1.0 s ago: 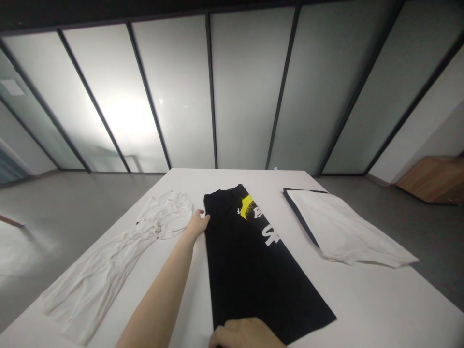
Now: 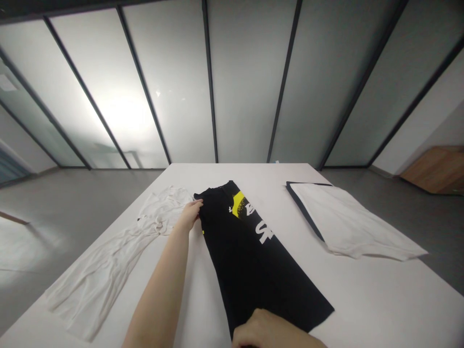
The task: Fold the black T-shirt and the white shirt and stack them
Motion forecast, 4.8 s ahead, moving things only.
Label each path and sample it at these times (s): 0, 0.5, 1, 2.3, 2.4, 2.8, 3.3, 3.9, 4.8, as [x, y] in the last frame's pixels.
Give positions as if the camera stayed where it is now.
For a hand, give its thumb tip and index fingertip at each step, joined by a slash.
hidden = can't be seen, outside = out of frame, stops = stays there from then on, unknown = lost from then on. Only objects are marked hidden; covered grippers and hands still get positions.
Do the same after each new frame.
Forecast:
black T-shirt with yellow and white print: [246, 251] [250, 249] [250, 249] [250, 231] [250, 230] [251, 231] [250, 235] [234, 243] [221, 263]
left hand: [204, 206]/[205, 200] [223, 215]/[230, 208] [229, 213]/[233, 210] [242, 208]/[234, 200] [242, 207]/[235, 198] [241, 207]/[236, 200] [250, 221]/[238, 208] [235, 232]/[233, 215] [223, 217]/[219, 210]

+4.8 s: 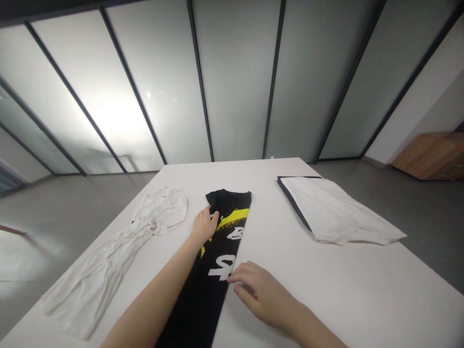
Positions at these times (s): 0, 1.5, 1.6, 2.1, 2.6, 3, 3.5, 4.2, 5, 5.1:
black T-shirt with yellow and white print: [212, 259] [217, 290] [217, 288] [217, 289] [217, 288] [218, 288] [217, 288] [218, 290] [220, 284] [221, 284]
left hand: [214, 215]/[210, 208] [238, 251]/[232, 232] [238, 251]/[232, 232] [238, 252]/[234, 233] [238, 252]/[234, 234] [238, 252]/[235, 234] [236, 252]/[233, 240] [236, 252]/[229, 233] [228, 247]/[226, 232] [229, 249]/[226, 233]
right hand: [237, 290]/[225, 286] [228, 214]/[231, 207] [233, 211]/[233, 207] [232, 203]/[237, 207] unknown

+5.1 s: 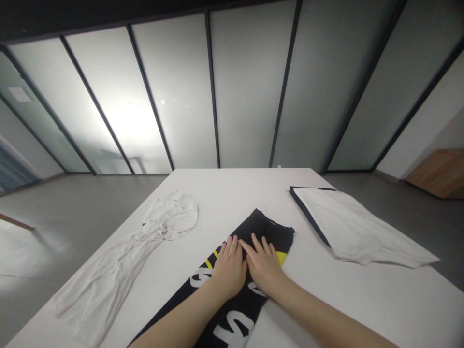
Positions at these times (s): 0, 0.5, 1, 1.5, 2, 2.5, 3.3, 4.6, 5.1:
black T-shirt with yellow and white print: [236, 298] [239, 272] [242, 252] [241, 254] [242, 224] [242, 223] [247, 228] [253, 267] [255, 292]
left hand: [244, 260]/[240, 242] [239, 278]/[232, 251] [236, 284]/[233, 257] [246, 301]/[240, 266] [243, 291]/[244, 265] [239, 288]/[244, 283] [250, 296]/[251, 289] [246, 306]/[248, 289] [243, 291]/[246, 271]
right hand: [248, 255]/[242, 239] [239, 238]/[239, 226] [240, 216]/[236, 210] [229, 235]/[237, 220] [233, 210]/[236, 200] [245, 265]/[238, 247] [260, 293]/[255, 288] [258, 282]/[256, 283] [258, 272]/[255, 270]

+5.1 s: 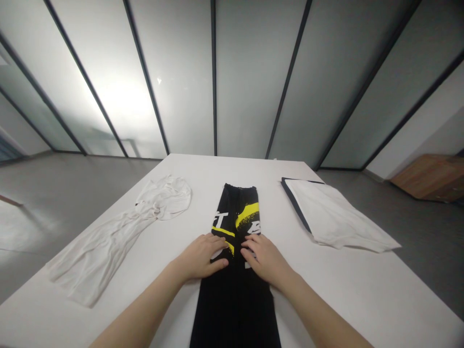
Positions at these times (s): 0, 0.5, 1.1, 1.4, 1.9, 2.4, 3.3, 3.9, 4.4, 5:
black T-shirt with yellow and white print: [236, 261] [237, 269] [240, 250] [240, 250] [240, 250] [240, 250] [241, 222] [239, 209] [236, 222] [236, 224]
left hand: [227, 263]/[232, 248] [221, 238]/[227, 234] [222, 201]/[224, 206] [224, 192]/[226, 195] [217, 191]/[225, 193] [218, 187]/[225, 190] [219, 175]/[221, 171] [221, 177]/[217, 163] [217, 194]/[220, 187] [222, 199]/[221, 190]
right hand: [243, 249]/[241, 247] [257, 235]/[254, 230] [265, 209]/[262, 215] [260, 198]/[255, 203] [253, 198]/[251, 202] [260, 190]/[251, 192] [269, 179]/[261, 174] [262, 182]/[261, 171] [252, 201]/[248, 198] [247, 206]/[247, 191]

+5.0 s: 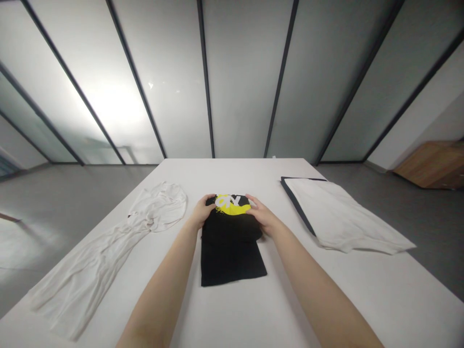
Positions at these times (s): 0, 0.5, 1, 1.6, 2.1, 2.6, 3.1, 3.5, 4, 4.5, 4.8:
black T-shirt with yellow and white print: [232, 235] [234, 235] [232, 232] [232, 234] [233, 226] [233, 226] [234, 227] [233, 228] [235, 218] stops
left hand: [218, 205]/[216, 196] [219, 201]/[215, 197] [216, 199]/[221, 199] [216, 196]/[229, 203] [216, 196]/[227, 201] [223, 205]/[223, 198] [223, 211]/[222, 202] [223, 216]/[222, 204] [223, 219]/[222, 203] [220, 230]/[223, 222] [211, 224]/[207, 220]
right hand: [245, 213]/[244, 195] [245, 212]/[244, 207] [247, 205]/[251, 188] [242, 205]/[236, 205] [248, 197]/[238, 197] [249, 202]/[247, 198] [244, 218]/[241, 214] [249, 222]/[245, 219] [249, 225]/[244, 204] [254, 231]/[244, 209] [258, 227]/[254, 223]

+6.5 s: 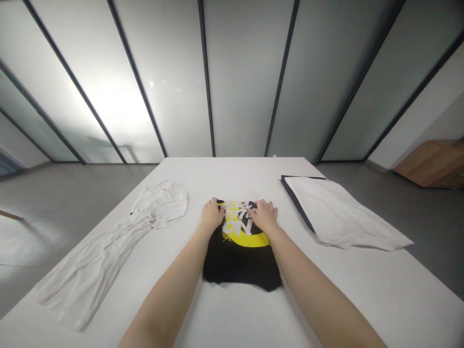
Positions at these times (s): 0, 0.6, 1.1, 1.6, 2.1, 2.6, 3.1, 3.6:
black T-shirt with yellow and white print: [241, 244] [240, 242] [240, 222] [237, 208] [238, 208] [237, 208] [237, 213] [237, 217]
left hand: [221, 207]/[219, 203] [225, 202]/[224, 203] [222, 202]/[223, 203] [224, 206]/[221, 203] [226, 210]/[224, 211] [229, 215]/[224, 218] [228, 228]/[224, 225] [224, 211]/[215, 203]
right hand: [249, 210]/[253, 204] [249, 213]/[250, 214] [250, 208]/[246, 208] [249, 209]/[248, 207] [253, 211]/[255, 214] [251, 214]/[253, 217] [252, 225]/[256, 222] [246, 210]/[248, 209]

